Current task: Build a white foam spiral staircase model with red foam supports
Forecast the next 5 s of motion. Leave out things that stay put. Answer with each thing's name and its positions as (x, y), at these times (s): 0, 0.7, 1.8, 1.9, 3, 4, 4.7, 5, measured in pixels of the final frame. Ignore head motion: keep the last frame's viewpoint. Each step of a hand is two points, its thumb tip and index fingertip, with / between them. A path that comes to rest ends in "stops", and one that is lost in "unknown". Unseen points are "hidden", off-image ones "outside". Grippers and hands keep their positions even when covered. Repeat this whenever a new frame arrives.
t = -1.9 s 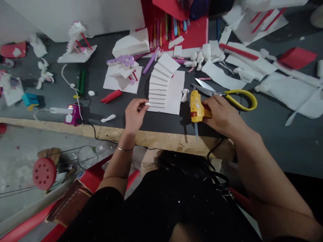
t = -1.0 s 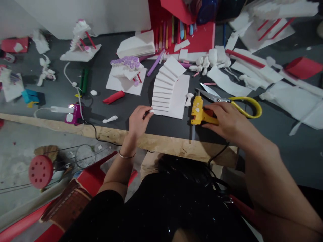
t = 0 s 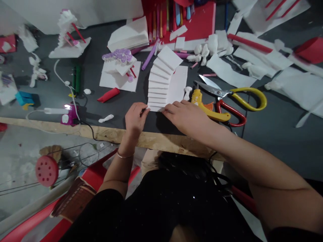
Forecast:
yellow hot glue gun: (199, 103) (199, 103) (199, 103) (199, 103) (199, 103) (197, 107) (212, 110) (200, 104)
right hand: (171, 115)/(165, 115) (170, 114)/(165, 115) (172, 114)/(166, 116) (171, 114)/(166, 116) (170, 114)/(166, 116) (210, 119)/(207, 107) (204, 118)/(211, 109) (185, 113)/(187, 111)

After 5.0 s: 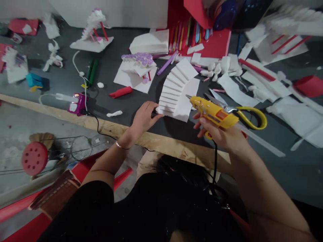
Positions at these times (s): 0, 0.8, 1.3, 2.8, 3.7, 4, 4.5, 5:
yellow hot glue gun: (213, 113) (200, 110) (216, 111) (226, 115) stops
small white foam piece: (159, 110) (151, 105) (166, 103) (243, 102) (240, 105) (241, 107) (254, 98) (258, 97)
left hand: (162, 114)/(158, 109) (154, 104)/(151, 104) (168, 107)/(165, 98) (249, 104)/(228, 105) (245, 110)/(230, 108) (245, 109)/(231, 109) (228, 96)/(220, 82) (224, 98)/(219, 88)
right hand: (196, 119)/(197, 118) (190, 118)/(186, 114) (212, 121)/(218, 113) (247, 105)/(234, 99) (251, 109)/(242, 107) (250, 109)/(242, 108) (261, 100)/(249, 100) (260, 99)/(251, 99)

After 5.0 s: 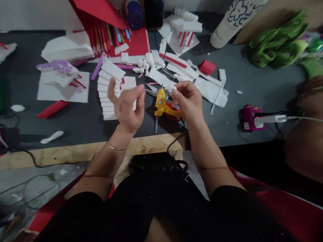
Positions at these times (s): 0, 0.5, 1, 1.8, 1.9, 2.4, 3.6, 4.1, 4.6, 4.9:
small white foam piece: (172, 89) (159, 99) (160, 102) (162, 99) (161, 98) (163, 100) stops
left hand: (144, 97)/(143, 88) (162, 99)/(161, 100) (164, 101)/(161, 103) (164, 102)/(163, 104) (163, 101)/(162, 103) (161, 103)/(162, 107) (165, 104)/(163, 106) (168, 110)/(166, 105) (167, 105)/(162, 103) (167, 103)/(161, 104)
right hand: (171, 90)/(172, 90) (161, 104)/(164, 99) (161, 106)/(162, 102) (163, 103)/(164, 98) (163, 104)/(163, 97) (160, 103)/(164, 103) (162, 103)/(169, 103) (164, 102)/(170, 104) (166, 104)/(166, 100) (165, 103)/(166, 101)

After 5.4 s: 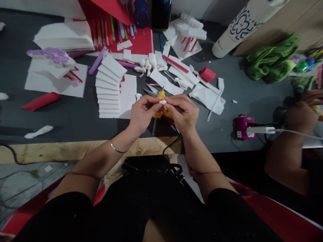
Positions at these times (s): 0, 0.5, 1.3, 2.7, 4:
small white foam piece: (163, 102) (165, 106) (163, 107) (165, 103) (164, 109)
left hand: (166, 106)/(159, 104) (167, 108)/(160, 108) (166, 108)/(159, 109) (167, 109)/(161, 109) (167, 114)/(172, 107)
right hand: (167, 103)/(163, 101) (167, 104)/(161, 104) (164, 108)/(162, 107) (163, 108)/(162, 104) (166, 107)/(168, 111)

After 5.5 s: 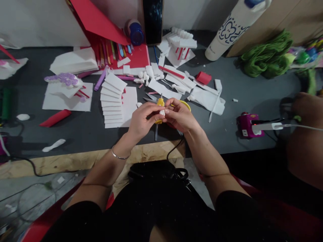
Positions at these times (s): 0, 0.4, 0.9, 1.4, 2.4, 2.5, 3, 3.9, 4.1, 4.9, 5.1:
left hand: (166, 117)/(166, 110) (166, 116)/(162, 110) (165, 114)/(161, 109) (161, 112)/(162, 109) (167, 115)/(165, 105) (165, 115)/(164, 106) (161, 114)/(164, 107) (166, 116)/(162, 111) stops
right hand: (163, 111)/(166, 107) (162, 111)/(165, 109) (162, 111)/(161, 110) (161, 108)/(162, 112) (165, 109)/(161, 112) (163, 109)/(160, 112) (161, 110)/(161, 114) (161, 110)/(161, 117) stops

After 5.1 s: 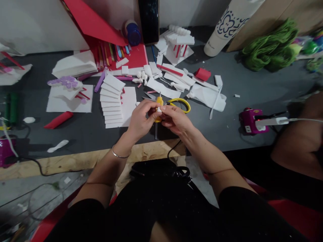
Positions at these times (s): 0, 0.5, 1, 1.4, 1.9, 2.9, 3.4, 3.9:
yellow hot glue gun: (159, 111) (159, 111) (159, 111) (159, 111) (159, 111) (173, 108) (167, 118) (164, 118)
small white foam piece: (159, 110) (160, 109) (158, 108) (145, 103) (151, 109) (141, 101) (144, 102) (145, 103)
left hand: (164, 115)/(160, 110) (165, 114)/(162, 106) (163, 112)/(160, 107) (150, 104)/(148, 101) (153, 112)/(155, 106) (143, 101)/(143, 99) (146, 103)/(147, 100) (147, 104)/(148, 102)
right hand: (159, 106)/(162, 115) (162, 105)/(164, 113) (165, 106)/(160, 112) (159, 112)/(156, 113) (154, 107)/(158, 111) (167, 114)/(167, 99) (162, 126)/(162, 121) (157, 125)/(160, 120)

